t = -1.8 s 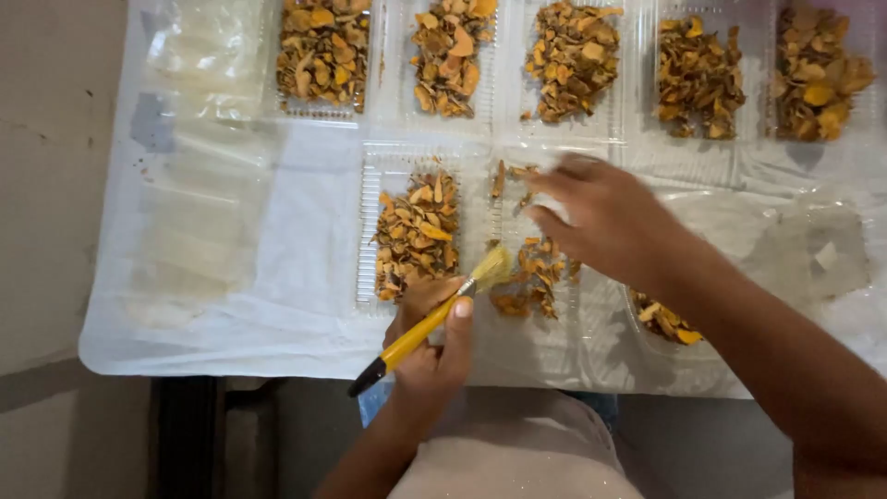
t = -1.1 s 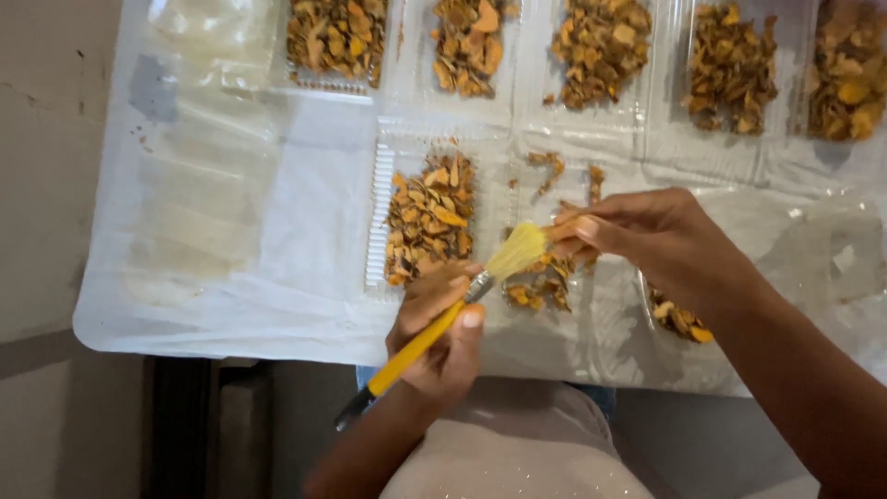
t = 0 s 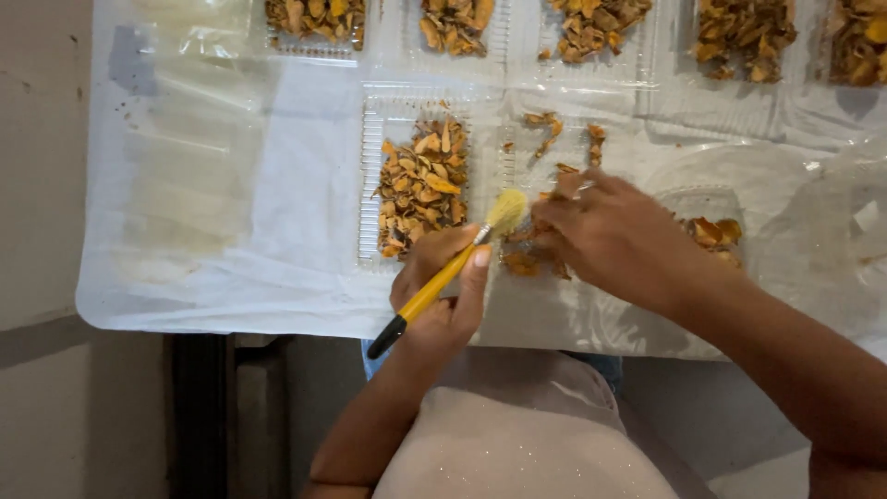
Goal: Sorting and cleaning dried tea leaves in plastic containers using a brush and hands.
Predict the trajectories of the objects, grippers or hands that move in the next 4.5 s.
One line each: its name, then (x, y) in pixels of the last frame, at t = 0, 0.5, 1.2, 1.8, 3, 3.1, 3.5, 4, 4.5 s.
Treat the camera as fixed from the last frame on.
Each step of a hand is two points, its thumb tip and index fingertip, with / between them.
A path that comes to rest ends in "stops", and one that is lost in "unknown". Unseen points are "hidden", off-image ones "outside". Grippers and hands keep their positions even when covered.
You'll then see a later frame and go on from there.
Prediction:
yellow paintbrush with black tip: (446, 276) (434, 296) (449, 296) (457, 271) (432, 284) (428, 285) (482, 282) (488, 326) (419, 284)
pinch of dried orange-brown leaves: hidden (553, 212) (684, 244) hidden hidden hidden hidden hidden hidden
pinch of dried orange-brown leaves: hidden hidden hidden hidden hidden hidden (585, 204) (600, 217) hidden
left hand: (479, 254)/(470, 235) (469, 278)/(453, 257) (484, 270)/(479, 259) (490, 259)/(480, 234) (469, 261)/(460, 246) (467, 267)/(454, 244) (515, 264)/(507, 274) (532, 301)/(516, 293) (458, 261)/(448, 240)
right hand: (535, 235)/(538, 219) (564, 221)/(559, 208) (688, 256)/(691, 245) (584, 240)/(574, 206) (541, 230)/(550, 222) (549, 229)/(544, 233) (606, 210)/(597, 197) (614, 220)/(603, 209) (697, 257)/(699, 235)

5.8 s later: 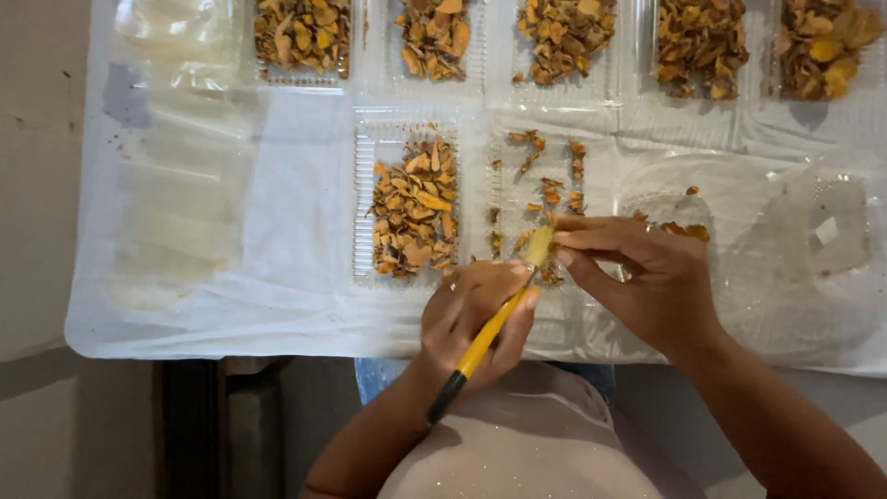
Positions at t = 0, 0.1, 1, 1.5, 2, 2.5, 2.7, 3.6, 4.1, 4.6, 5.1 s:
yellow paintbrush with black tip: (492, 326) (494, 313) (424, 304) (419, 303) (455, 323) (505, 305) (439, 313) (446, 288) (428, 304) (436, 310) (487, 285)
pinch of dried orange-brown leaves: hidden hidden hidden (515, 273) (556, 227) (588, 216) (677, 248) hidden hidden hidden hidden
pinch of dried orange-brown leaves: hidden hidden hidden hidden hidden hidden hidden hidden hidden (544, 220) (574, 216)
left hand: (529, 297)/(522, 279) (523, 294)/(515, 278) (461, 274)/(448, 254) (457, 273)/(447, 258) (498, 290)/(486, 281) (481, 294)/(535, 283) (475, 281)/(465, 272) (480, 259)/(469, 253) (463, 273)/(452, 264) (475, 286)/(465, 266) (517, 277)/(511, 258)
right hand: (561, 259)/(560, 242) (565, 256)/(562, 236) (558, 286)/(542, 260) (514, 278)/(515, 268) (568, 238)/(566, 218) (600, 226)/(590, 207) (692, 264)/(675, 241) (525, 230)/(510, 218) (524, 247)/(529, 236) (554, 235)/(546, 216) (578, 230)/(573, 210)

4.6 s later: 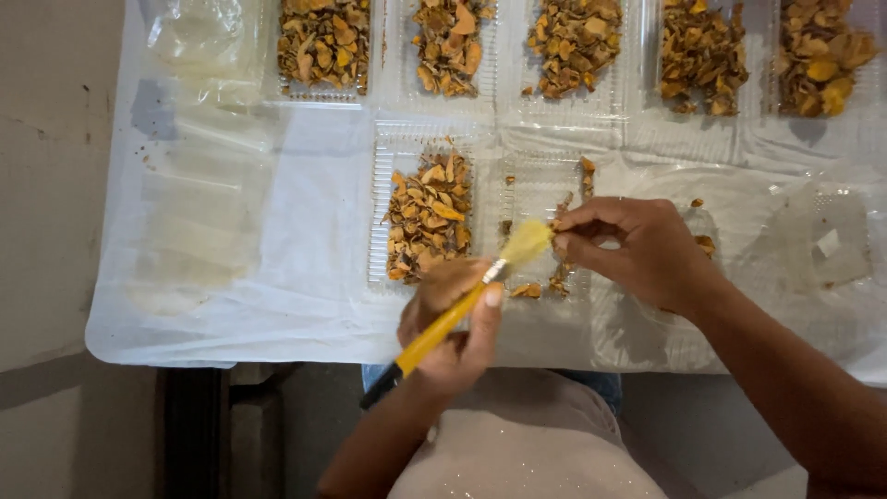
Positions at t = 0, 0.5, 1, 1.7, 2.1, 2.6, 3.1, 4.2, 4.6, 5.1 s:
yellow paintbrush with black tip: (456, 313) (506, 290) (453, 304) (438, 307) (444, 301) (462, 307) (499, 291) (462, 295) (472, 291) (469, 287)
pinch of dried orange-brown leaves: (557, 229) (587, 225) (660, 245) hidden hidden hidden hidden hidden hidden hidden
pinch of dried orange-brown leaves: hidden hidden hidden hidden (546, 234) (571, 220) (570, 229) hidden hidden hidden
left hand: (493, 290)/(485, 271) (535, 282)/(529, 264) (482, 279)/(480, 267) (476, 277)/(467, 264) (481, 277)/(473, 266) (504, 277)/(497, 265) (527, 280)/(515, 271) (495, 274)/(486, 256) (497, 272)/(486, 259) (500, 258)/(489, 254)
right hand: (567, 243)/(559, 225) (591, 239)/(586, 219) (673, 265)/(673, 245) (564, 249)/(568, 217) (561, 241)/(557, 234) (578, 234)/(577, 218) (580, 235)/(578, 224) (695, 274)/(706, 272) (605, 202)/(596, 170) (577, 232)/(588, 218)

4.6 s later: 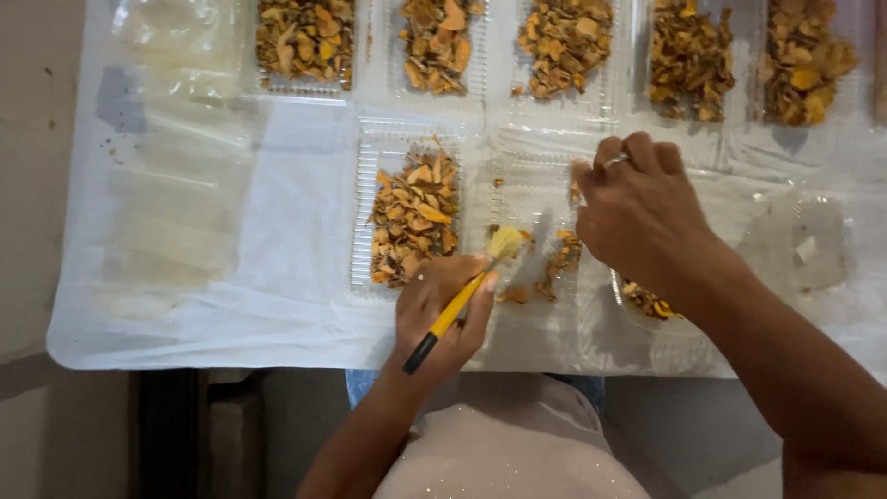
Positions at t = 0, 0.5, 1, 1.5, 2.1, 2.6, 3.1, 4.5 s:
yellow paintbrush with black tip: (463, 299) (460, 296) (453, 305) (456, 307) (427, 318) (420, 321) (421, 320) (417, 304)
left hand: (489, 281)/(478, 267) (492, 266)/(482, 262) (481, 283)/(471, 268) (486, 278)/(478, 274) (461, 290)/(453, 278) (457, 293)/(445, 279) (459, 292)/(450, 277) (460, 281)/(445, 258)
right hand: (596, 208)/(587, 175) (567, 237)/(578, 223) (577, 255)/(585, 242) (551, 270)/(545, 255) (514, 296)/(526, 279) (545, 262)/(527, 256) (524, 268)/(525, 259) (698, 294)/(685, 278)

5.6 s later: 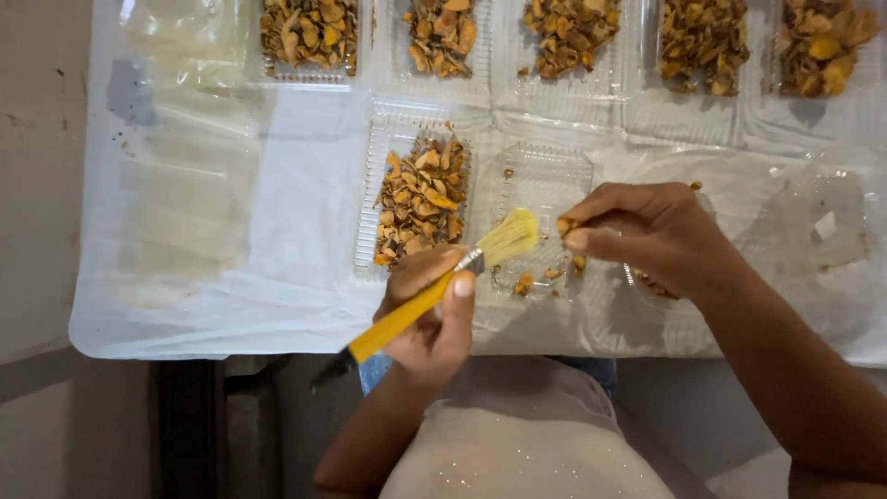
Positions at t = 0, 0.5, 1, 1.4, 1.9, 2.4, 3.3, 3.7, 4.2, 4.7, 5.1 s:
yellow paintbrush with black tip: (425, 299) (506, 287) (418, 292) (423, 280) (418, 279) (413, 280) (462, 298) (451, 279) (431, 288) (434, 280) (436, 280)
pinch of dried orange-brown leaves: (567, 229) (594, 218) hidden hidden hidden hidden hidden hidden hidden hidden hidden
pinch of dried orange-brown leaves: hidden hidden hidden hidden hidden (514, 272) (575, 221) (603, 228) hidden hidden hidden
left hand: (465, 280)/(453, 262) (540, 275)/(530, 259) (460, 266)/(445, 250) (454, 258)/(448, 249) (450, 257)/(441, 246) (449, 258)/(438, 247) (503, 276)/(493, 261) (493, 253)/(488, 243) (469, 264)/(458, 250) (470, 255)/(462, 248) (470, 255)/(462, 248)
right hand: (575, 245)/(564, 226) (597, 229)/(589, 217) (703, 254)/(685, 242) (516, 288)/(505, 230) (503, 296)/(492, 274) (528, 284)/(512, 264) (575, 230)/(576, 212) (612, 224)/(608, 216) (652, 264)/(657, 233) (588, 264)/(595, 253) (591, 260)/(574, 255)

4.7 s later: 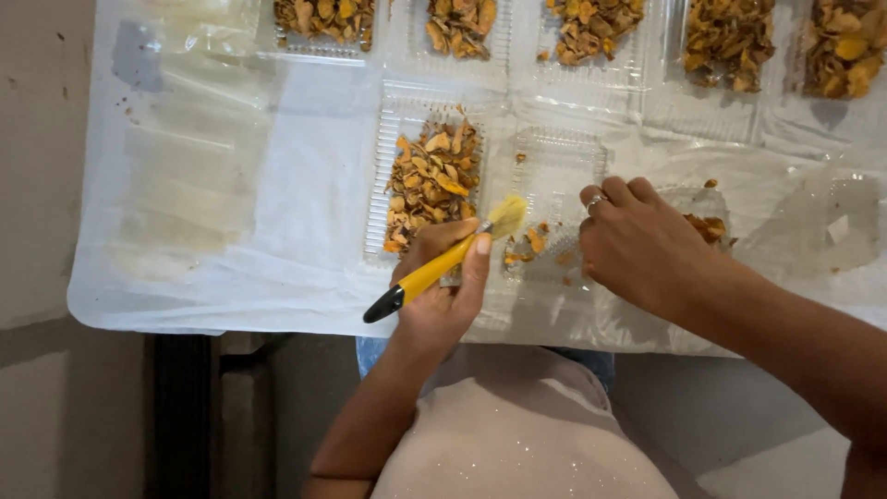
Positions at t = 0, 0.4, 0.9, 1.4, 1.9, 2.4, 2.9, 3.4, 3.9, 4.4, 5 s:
yellow paintbrush with black tip: (445, 262) (447, 262) (460, 279) (519, 286) (451, 276) (447, 265) (432, 258) (433, 259) (428, 268) (495, 289) (460, 270)
pinch of dried orange-brown leaves: hidden hidden (573, 221) (595, 213) hidden hidden hidden hidden hidden hidden hidden
left hand: (483, 237)/(475, 230) (483, 237)/(475, 230) (497, 253)/(493, 245) (544, 277)/(543, 270) (486, 251)/(475, 234) (478, 247)/(468, 225) (463, 235)/(454, 221) (469, 237)/(461, 226) (465, 245)/(456, 230) (539, 270)/(529, 255) (497, 252)/(487, 235)
right hand: (597, 256)/(604, 245) (600, 252)/(583, 246) (583, 226)/(569, 212) (601, 233)/(589, 206) (715, 260)/(723, 261) (557, 261)/(561, 199) (522, 239)/(534, 235) (529, 258)/(529, 234) (541, 245)/(540, 228) (597, 213)/(586, 193) (714, 256)/(698, 235)

